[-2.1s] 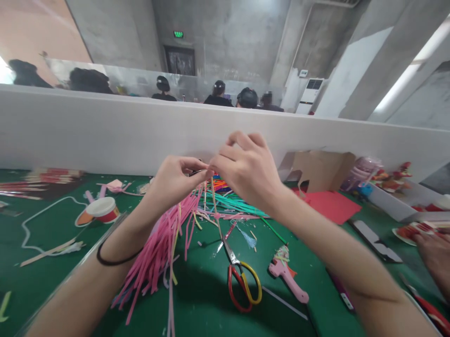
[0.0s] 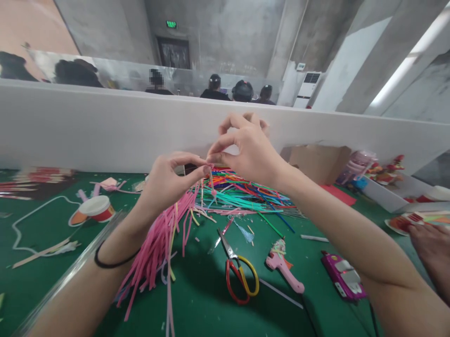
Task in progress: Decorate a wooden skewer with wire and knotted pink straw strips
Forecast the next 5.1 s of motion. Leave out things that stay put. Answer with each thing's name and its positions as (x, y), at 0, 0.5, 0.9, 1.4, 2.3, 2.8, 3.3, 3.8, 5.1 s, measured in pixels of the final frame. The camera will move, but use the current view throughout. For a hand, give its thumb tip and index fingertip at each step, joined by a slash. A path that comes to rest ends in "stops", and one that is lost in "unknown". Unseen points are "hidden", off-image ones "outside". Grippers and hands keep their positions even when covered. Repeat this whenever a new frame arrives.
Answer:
wooden skewer with pink knots and wire: (213, 191) (216, 182) (219, 196) (227, 250) (242, 189) (233, 187) (236, 194) (193, 208) (166, 217)
left hand: (211, 169)/(211, 169) (213, 187)/(216, 181) (215, 198)/(217, 190) (247, 197)/(246, 182) (242, 199)/(239, 184) (234, 190)/(236, 183) (233, 194)/(235, 196) (190, 192)/(198, 198) unknown
right hand: (210, 154)/(211, 158) (222, 190)/(219, 190) (226, 201)/(222, 200) (248, 190)/(248, 191) (261, 184)/(250, 194) (248, 181)/(245, 187) (243, 181)/(243, 188) (197, 196)/(202, 196) (162, 189)/(151, 189)

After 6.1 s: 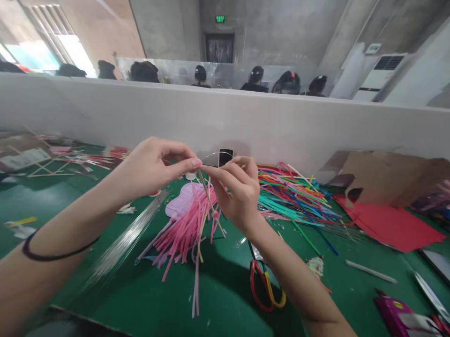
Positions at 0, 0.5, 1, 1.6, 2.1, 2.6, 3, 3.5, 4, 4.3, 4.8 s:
wooden skewer with pink knots and wire: (210, 199) (211, 200) (216, 203) (224, 211) (218, 210) (211, 189) (228, 196) (247, 204) (238, 184) (233, 204) (232, 241)
left hand: (206, 162)/(199, 172) (205, 164)/(201, 171) (210, 162)/(208, 167) (216, 168)/(213, 173) (219, 153)/(208, 155) unknown
right hand: (214, 173)/(200, 170) (212, 174)/(199, 170) (239, 156)/(234, 158) (218, 170)/(216, 168) (222, 164)/(216, 162) (217, 172)/(215, 173) (227, 170)/(226, 173) (242, 163)/(240, 162) (249, 160)/(249, 165) (246, 166)/(250, 163) (290, 168)/(285, 168)

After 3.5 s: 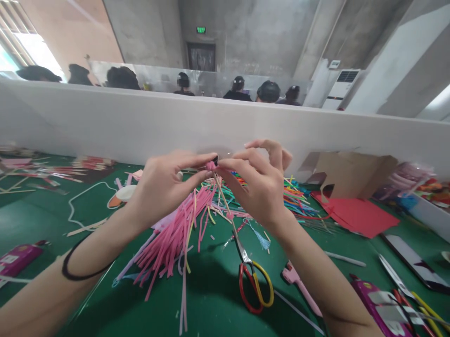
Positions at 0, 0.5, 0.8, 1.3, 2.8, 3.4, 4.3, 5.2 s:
wooden skewer with pink knots and wire: (227, 208) (218, 188) (214, 209) (216, 246) (196, 271) (210, 272) (216, 275) (227, 197)
scissors with one red and one yellow handle: (250, 271) (250, 271) (250, 271) (250, 271) (270, 248) (267, 235) (268, 238) (246, 244)
left hand: (214, 172)/(216, 160) (221, 171)/(222, 170) (227, 178)/(227, 175) (224, 186)/(222, 188) (225, 216)/(225, 217) (235, 223)/(238, 223) (246, 220)/(246, 222) (219, 172)/(220, 169)
right hand: (221, 168)/(219, 168) (228, 166)/(228, 170) (225, 171)/(230, 168) (264, 171)/(261, 171) (256, 272)/(260, 233) (258, 242)/(255, 227) (253, 236)/(254, 229) (250, 242)/(248, 227)

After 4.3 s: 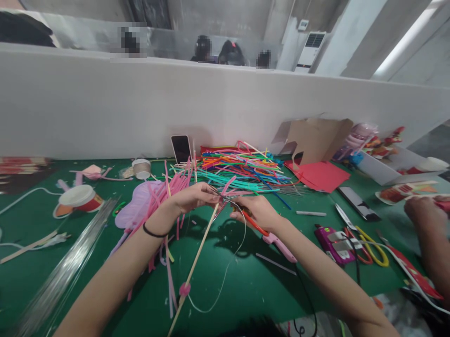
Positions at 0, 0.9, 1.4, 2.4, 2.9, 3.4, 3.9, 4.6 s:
wooden skewer with pink knots and wire: (194, 265) (189, 184) (202, 184) (225, 194) (215, 177) (203, 170) (194, 166) (195, 166)
scissors with one red and one yellow handle: (245, 215) (226, 225) stops
left hand: (221, 202)/(222, 205) (174, 155)/(173, 151) (194, 187)/(204, 182) (225, 201)/(230, 191) (218, 206)/(221, 198) (228, 192)/(226, 197) (226, 192)/(223, 197) (223, 191)/(222, 197)
right hand: (231, 216)/(232, 209) (230, 221)/(228, 207) (221, 207)/(217, 190) (229, 192)/(227, 190) (241, 200)/(243, 201) (238, 203)/(232, 200) (232, 202)/(231, 201) (231, 205)/(229, 201)

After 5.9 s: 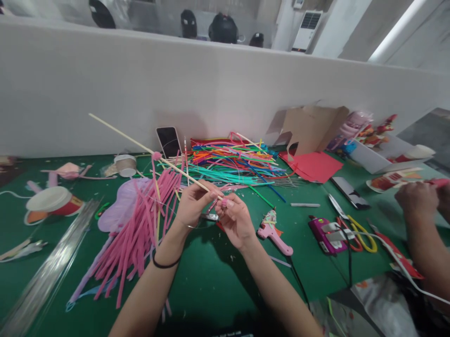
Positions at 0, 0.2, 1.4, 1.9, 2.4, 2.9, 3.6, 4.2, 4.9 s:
wooden skewer with pink knots and wire: (159, 157) (158, 157) (124, 159) (123, 160) (119, 155) (125, 158) (131, 158) (135, 159) (138, 161)
left hand: (219, 193)/(216, 195) (219, 194)/(217, 196) (215, 196)/(214, 197) (214, 197)/(215, 199) (207, 192)/(206, 194) (200, 192)/(199, 193) stops
right hand: (225, 201)/(225, 202) (225, 202)/(226, 202) (221, 200)/(218, 203) (220, 200)/(219, 204) (220, 198)/(213, 201) (212, 200)/(209, 202) stops

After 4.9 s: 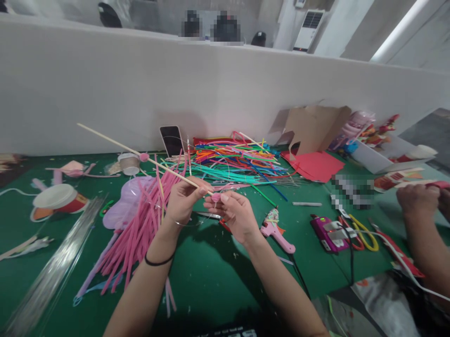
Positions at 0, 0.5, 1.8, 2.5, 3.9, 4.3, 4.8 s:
wooden skewer with pink knots and wire: (146, 158) (138, 155) (123, 154) (119, 163) (117, 210) stops
left hand: (208, 189)/(206, 190) (213, 188)/(210, 190) (213, 189)/(210, 190) (213, 189)/(212, 191) (221, 193)/(221, 190) (221, 193)/(222, 189) (223, 196)/(224, 188)
right hand: (219, 195)/(216, 200) (220, 193)/(219, 198) (222, 190)/(216, 195) stops

